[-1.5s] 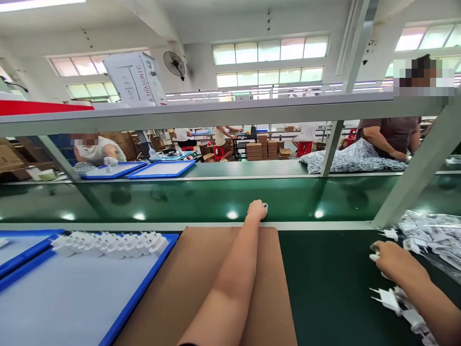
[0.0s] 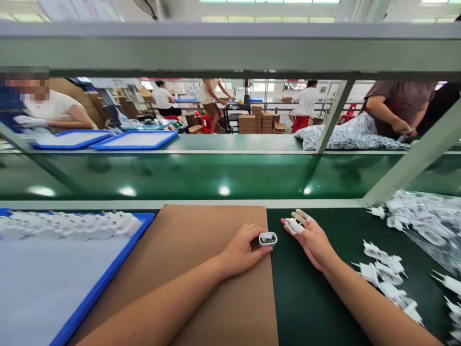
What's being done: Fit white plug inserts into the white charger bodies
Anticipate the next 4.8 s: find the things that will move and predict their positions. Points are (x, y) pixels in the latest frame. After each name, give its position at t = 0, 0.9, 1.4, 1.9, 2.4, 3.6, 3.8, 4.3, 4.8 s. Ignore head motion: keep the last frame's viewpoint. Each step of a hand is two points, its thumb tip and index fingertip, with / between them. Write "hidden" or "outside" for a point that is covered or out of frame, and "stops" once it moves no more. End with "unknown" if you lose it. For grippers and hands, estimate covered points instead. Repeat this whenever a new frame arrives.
white plug insert: (294, 226) (278, 234) (278, 233) (270, 235) (267, 236) stops
right hand: (290, 222)/(293, 211) (276, 234)/(276, 223) (278, 234)/(277, 224) (274, 236)/(269, 225) (272, 237)/(261, 235) (275, 240)/(262, 231) (274, 238)/(264, 228) (269, 236)/(261, 230) (269, 237)/(262, 232)

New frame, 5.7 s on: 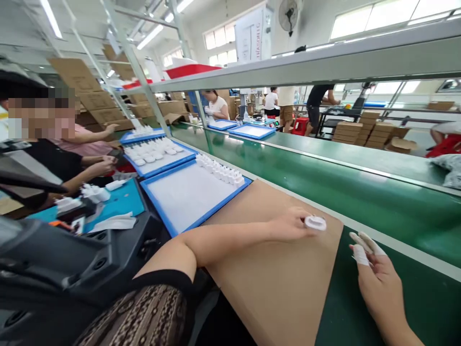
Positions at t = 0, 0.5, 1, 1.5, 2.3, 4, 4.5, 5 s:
white charger body: (313, 223) (216, 181) (229, 182) (231, 189) stops
white plug insert: (318, 223) (218, 178) (228, 177) (228, 184) stops
white plug insert: hidden hidden outside outside hidden hidden outside (364, 273)
left hand: (319, 235)/(315, 225) (222, 183)/(217, 181) (238, 183)/(233, 173) (362, 263)/(366, 252) (354, 259)/(361, 247) (357, 261)/(360, 251) (355, 260)/(358, 251) (328, 230)/(330, 223)
right hand: (354, 245)/(355, 233) (339, 243)/(340, 234) (339, 251)/(338, 235) (344, 257)/(340, 240) (345, 261)/(341, 242) unknown

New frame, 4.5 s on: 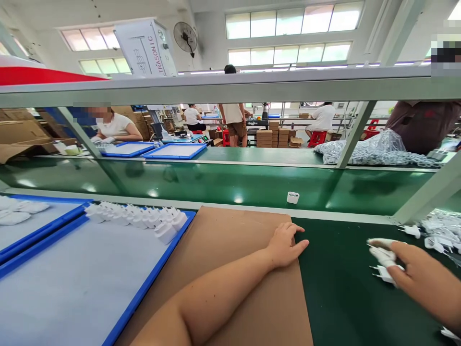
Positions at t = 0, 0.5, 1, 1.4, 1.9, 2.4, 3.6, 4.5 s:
white charger body: (292, 198) (292, 198) (284, 197) (307, 222) (308, 243) (291, 240) (312, 264) (317, 251)
white plug insert: (384, 255) (316, 251) (325, 259) (324, 240) (316, 242) (301, 248) (302, 245) (309, 247)
left hand: (307, 242)/(306, 233) (282, 225)/(281, 219) (280, 200)/(273, 191) (296, 227)/(290, 213) (305, 259)/(300, 248) (308, 257)/(302, 254) (310, 258)/(301, 250) (309, 258)/(304, 245)
right hand: (372, 255)/(358, 243) (306, 250)/(303, 243) (307, 259)/(300, 249) (321, 240)/(314, 234) (316, 241)/(312, 235) (307, 248)/(296, 239) (306, 243)/(298, 240) (307, 249)/(306, 245)

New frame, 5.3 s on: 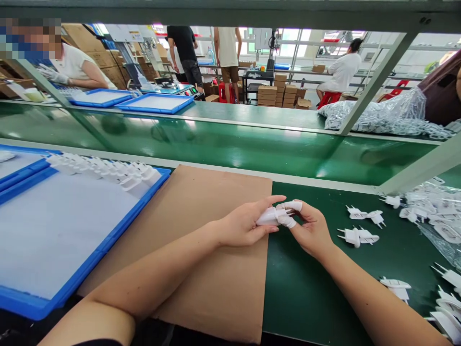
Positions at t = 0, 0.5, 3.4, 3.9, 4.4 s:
white charger body: (267, 217) (268, 219) (130, 194) (131, 188) (131, 188)
white plug insert: (282, 215) (281, 216) (127, 186) (122, 185) (122, 185)
left hand: (274, 227)/(286, 199) (273, 228)/(286, 200) (128, 163)/(114, 172) (283, 214)/(289, 205) (280, 204)/(289, 206)
right hand: (279, 215)/(278, 212) (278, 216)/(278, 214) (262, 229)/(258, 213) (267, 224)/(264, 202) (274, 223)/(265, 208)

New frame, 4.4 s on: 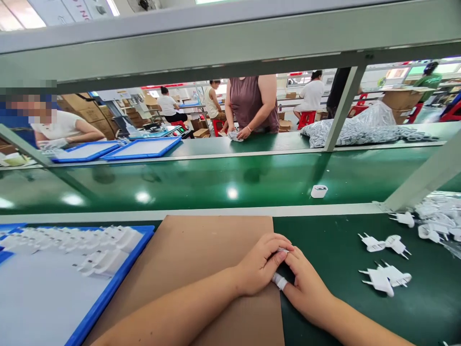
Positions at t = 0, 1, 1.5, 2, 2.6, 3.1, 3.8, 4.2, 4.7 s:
white charger body: (319, 191) (319, 191) (319, 191) (319, 191) (319, 191) (319, 191) (292, 274) (283, 270) (267, 264)
white plug insert: (372, 243) (372, 243) (372, 243) (372, 243) (372, 243) (353, 243) (320, 244) (294, 253) (278, 258)
left hand: (284, 253)/(295, 251) (285, 256)/(293, 252) (279, 257)/(284, 248) (279, 256)/(282, 246) (274, 238)/(274, 226) (255, 213)/(246, 201) (285, 257)/(284, 248) (288, 267)/(285, 257) (290, 267)/(281, 260)
right hand: (282, 274)/(267, 257) (271, 279)/(266, 258) (265, 280)/(267, 269) (267, 278)/(269, 267) (269, 279)/(266, 266) (355, 238)/(358, 230) (311, 240)/(305, 232) (290, 248)/(288, 233) (292, 256)/(278, 246)

